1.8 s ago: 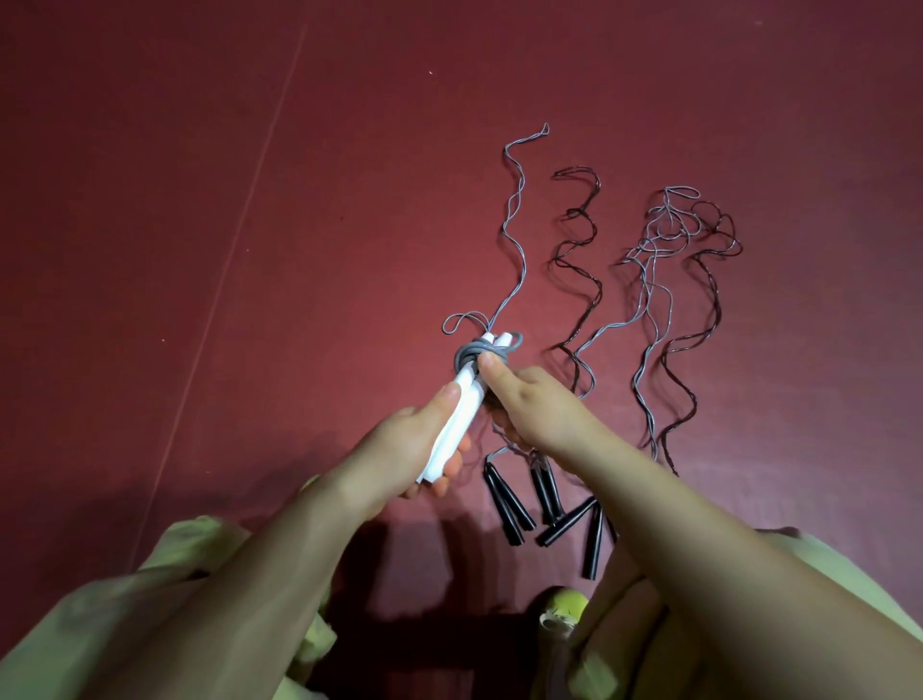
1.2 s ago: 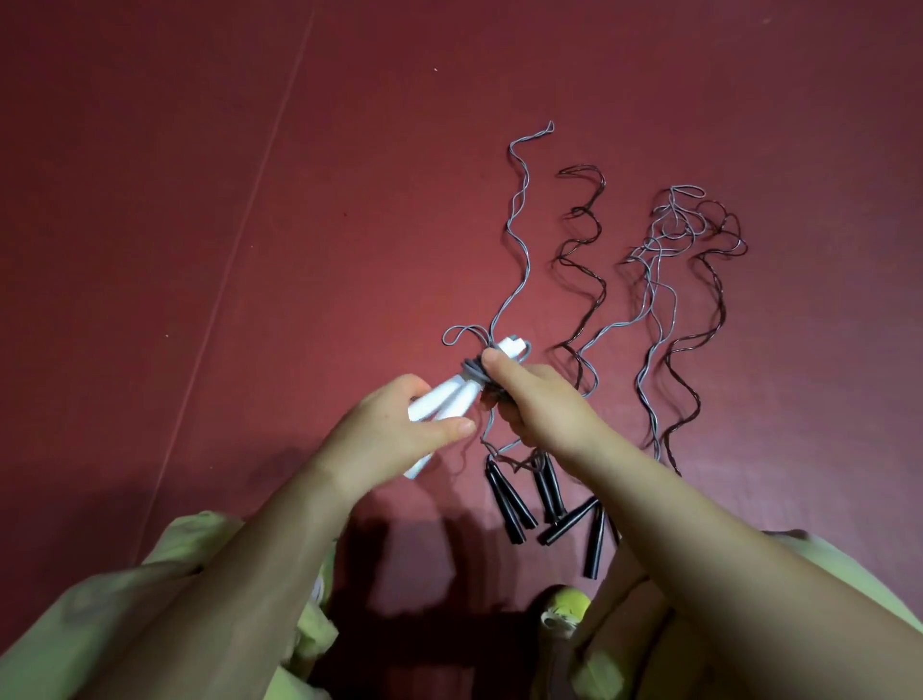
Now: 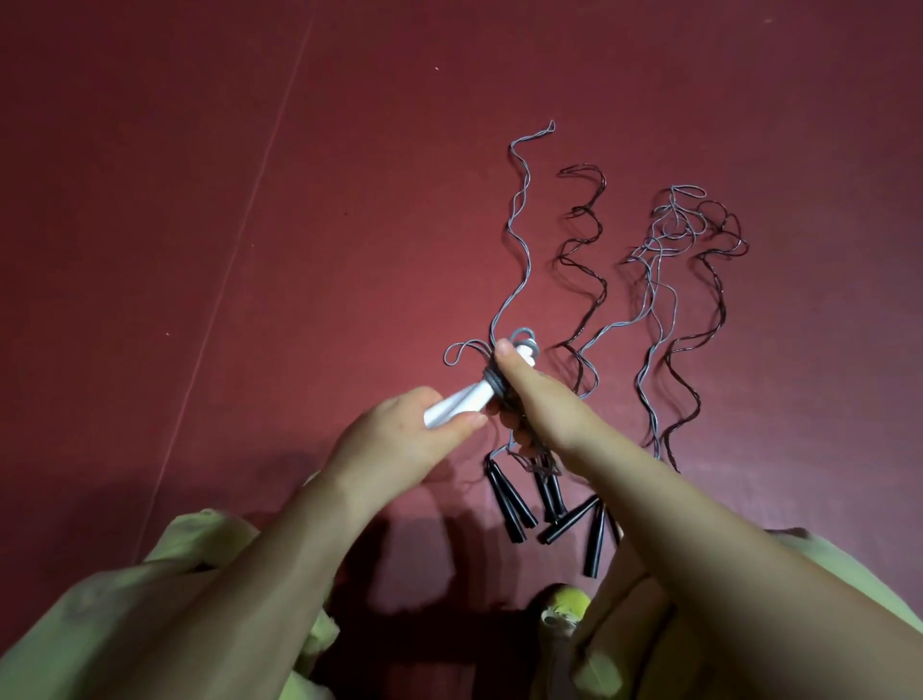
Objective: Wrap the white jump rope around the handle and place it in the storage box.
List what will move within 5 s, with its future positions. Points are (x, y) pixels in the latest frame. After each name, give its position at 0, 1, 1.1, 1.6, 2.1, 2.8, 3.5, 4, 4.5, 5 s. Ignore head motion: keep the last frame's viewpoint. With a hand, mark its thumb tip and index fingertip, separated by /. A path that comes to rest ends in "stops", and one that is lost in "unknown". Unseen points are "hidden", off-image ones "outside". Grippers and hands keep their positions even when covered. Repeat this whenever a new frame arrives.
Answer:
white-handled jump rope with gray cord: (483, 387) (477, 393) (477, 391) (472, 388) (490, 388) (473, 376) (473, 392) (506, 383) (484, 390) (472, 384)
left hand: (483, 409)/(435, 429) (456, 374)/(481, 451) (457, 376)/(480, 448) (461, 387)/(428, 430) (489, 412)/(502, 438) (448, 370)/(470, 430) (472, 416)/(427, 409) (453, 362)/(525, 453) (468, 380)/(478, 446) (464, 398)/(436, 411)
right hand: (486, 338)/(490, 407) (491, 355)/(502, 419) (491, 355)/(509, 421) (487, 347)/(476, 422) (494, 366)/(476, 395) (497, 351)/(498, 405) (475, 363)/(484, 406) (505, 352)/(501, 387) (489, 360)/(496, 429) (488, 351)/(477, 419)

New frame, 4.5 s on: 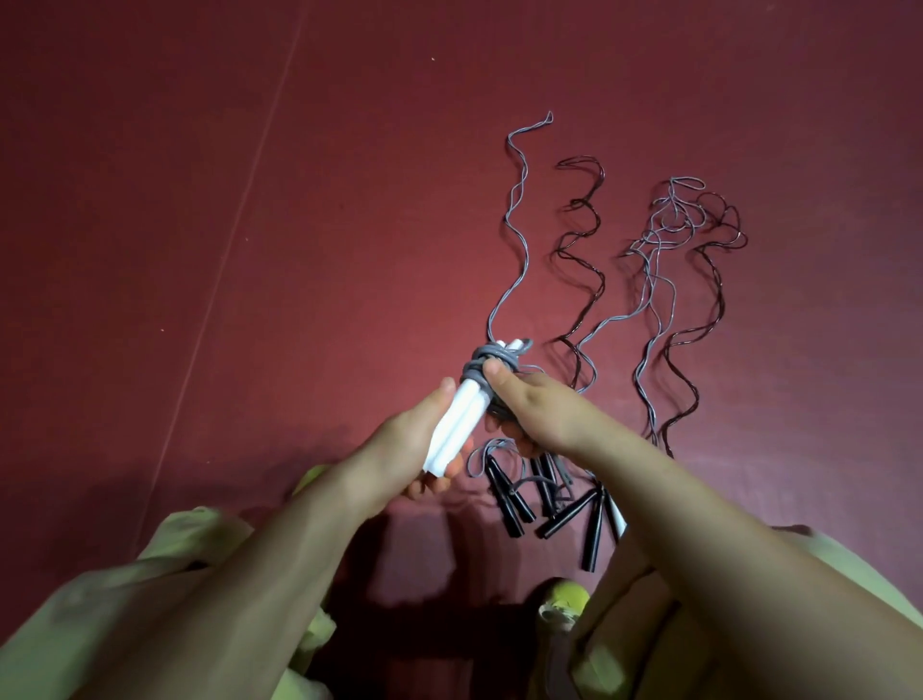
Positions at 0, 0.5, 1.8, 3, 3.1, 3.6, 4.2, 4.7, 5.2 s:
white-handled jump rope with gray cord: (479, 385) (466, 380) (466, 365) (482, 385) (480, 386) (476, 377) (481, 390) (473, 387) (459, 380)
left hand: (462, 376)/(473, 442) (459, 393)/(430, 407) (450, 364)/(440, 416) (453, 376)/(476, 444) (452, 378)/(474, 445) (462, 383)/(429, 415) (479, 410)/(495, 453) (444, 366)/(476, 443) (436, 364)/(460, 430)
right hand: (483, 355)/(491, 425) (482, 346)/(472, 414) (488, 349)/(489, 418) (478, 355)/(487, 406) (476, 357)/(489, 408) (476, 355)/(482, 416) (490, 373)/(485, 398) (489, 382)/(467, 399) (475, 365)/(480, 405)

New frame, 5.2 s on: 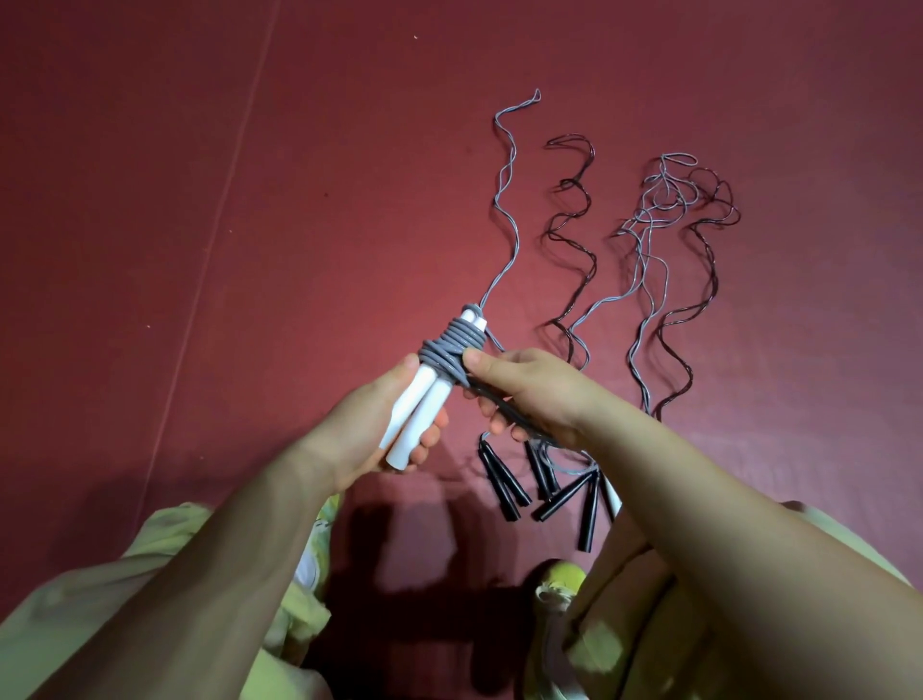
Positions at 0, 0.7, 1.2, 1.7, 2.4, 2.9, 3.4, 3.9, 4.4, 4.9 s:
white-handled jump rope with gray cord: (443, 365) (454, 373) (470, 374) (460, 377) (449, 361) (449, 367) (471, 361) (462, 366) (465, 377) (479, 387)
left hand: (418, 350)/(445, 416) (446, 374)/(419, 398) (420, 352)/(478, 442) (442, 364)/(465, 445) (444, 359)/(449, 423) (457, 398)/(401, 406) (420, 345)/(485, 435) (440, 360)/(460, 421) (458, 398)/(417, 407) (450, 371)/(492, 451)
right hand: (458, 349)/(465, 390) (461, 338)/(450, 386) (479, 350)/(473, 370) (468, 348)/(451, 378) (465, 334)/(495, 393) (464, 334)/(470, 387) (487, 336)/(484, 361) (479, 331)/(496, 376) (471, 332)/(477, 389) (476, 354)/(495, 366)

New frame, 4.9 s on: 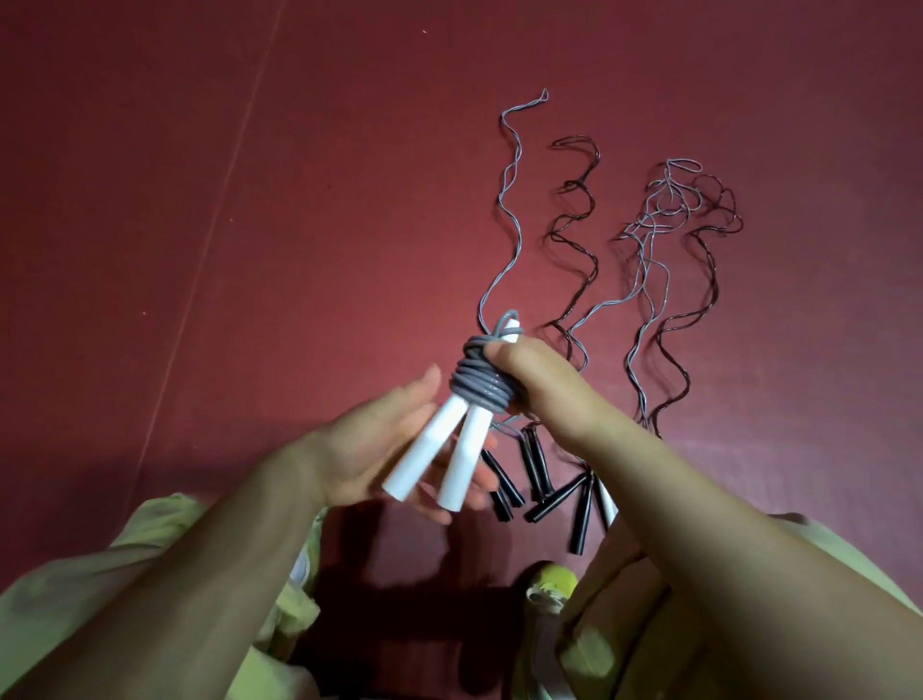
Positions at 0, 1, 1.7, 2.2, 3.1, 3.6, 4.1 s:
white-handled jump rope with gray cord: (479, 387) (453, 376) (432, 371) (441, 385) (467, 385) (448, 382) (446, 379)
left hand: (450, 370)/(490, 452) (441, 380)/(418, 420) (442, 400)/(390, 402) (442, 397)/(397, 379) (472, 409)/(446, 419) (453, 405)/(407, 398) (447, 399)/(400, 386)
right hand: (477, 353)/(496, 366) (468, 342)/(473, 402) (465, 356)/(474, 403) (449, 356)/(466, 415) (469, 330)/(484, 394) (464, 342)/(468, 409) (458, 349)/(473, 398)

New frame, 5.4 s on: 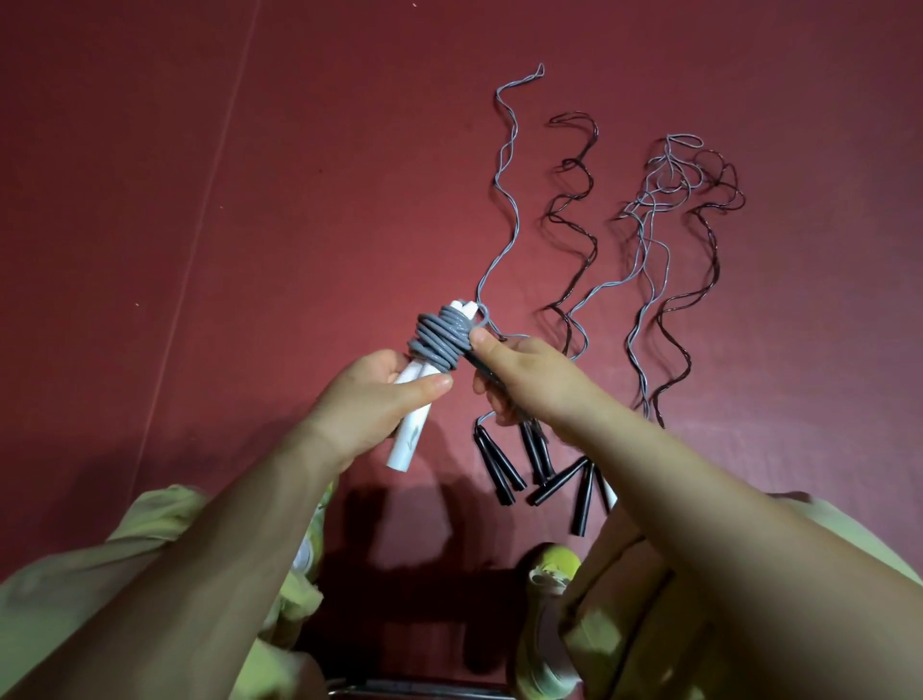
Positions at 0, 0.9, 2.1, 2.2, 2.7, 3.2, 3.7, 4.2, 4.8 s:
white-handled jump rope with gray cord: (438, 346) (447, 349) (441, 361) (435, 363) (417, 357) (423, 354) (430, 374) (440, 361) (415, 357)
left hand: (456, 378)/(428, 384) (424, 332)/(463, 378) (460, 365)/(453, 339) (437, 363)/(441, 354) (435, 358)/(418, 307) (452, 356)/(436, 320) (467, 401)/(443, 342) (445, 366)/(452, 326) (428, 343)/(433, 328)
right hand: (467, 323)/(475, 387) (475, 325)/(479, 372) (462, 323)/(460, 387) (463, 338)/(463, 392) (486, 333)/(500, 347) (502, 300)/(490, 294) (478, 341)/(480, 325) (524, 305)/(523, 305) (490, 313)/(483, 311)

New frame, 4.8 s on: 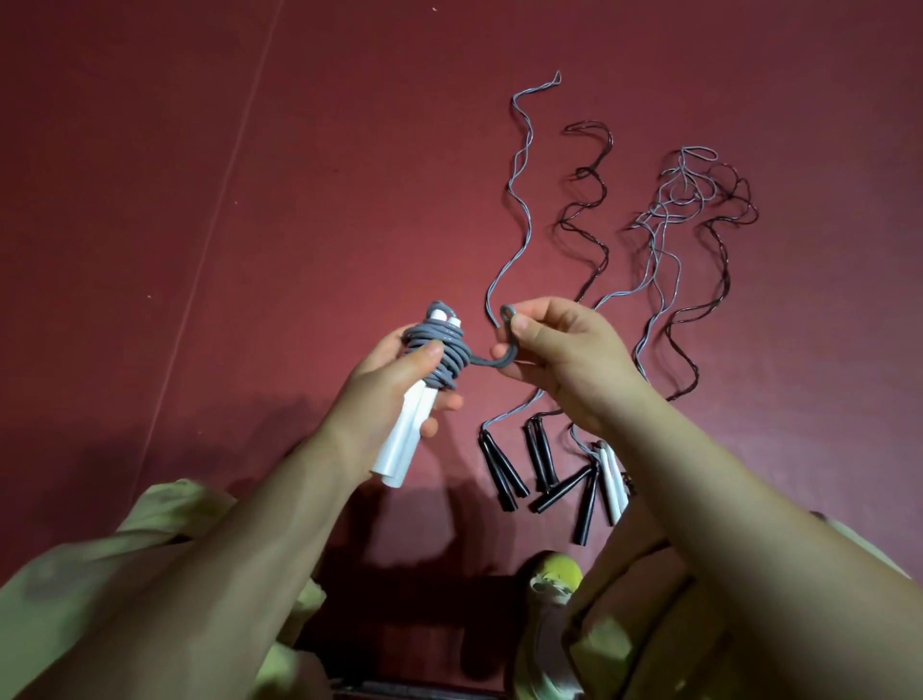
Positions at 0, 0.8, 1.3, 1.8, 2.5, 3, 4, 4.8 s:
white-handled jump rope with gray cord: (431, 362) (446, 378) (449, 395) (458, 419) (461, 438) (460, 423) (470, 426) (523, 405)
left hand: (444, 349)/(449, 334) (478, 398)/(453, 351) (468, 418)/(458, 357) (470, 450)/(465, 397) (458, 460)/(480, 398) (463, 451)/(477, 394) (490, 455)/(485, 398) (550, 440)/(533, 392)
right hand: (507, 321)/(501, 320) (473, 346)/(476, 341) (475, 369)/(477, 376) (488, 394)/(486, 401) (491, 419)/(498, 414) (477, 399)/(488, 396) (488, 398)/(517, 393) (553, 316)/(570, 358)

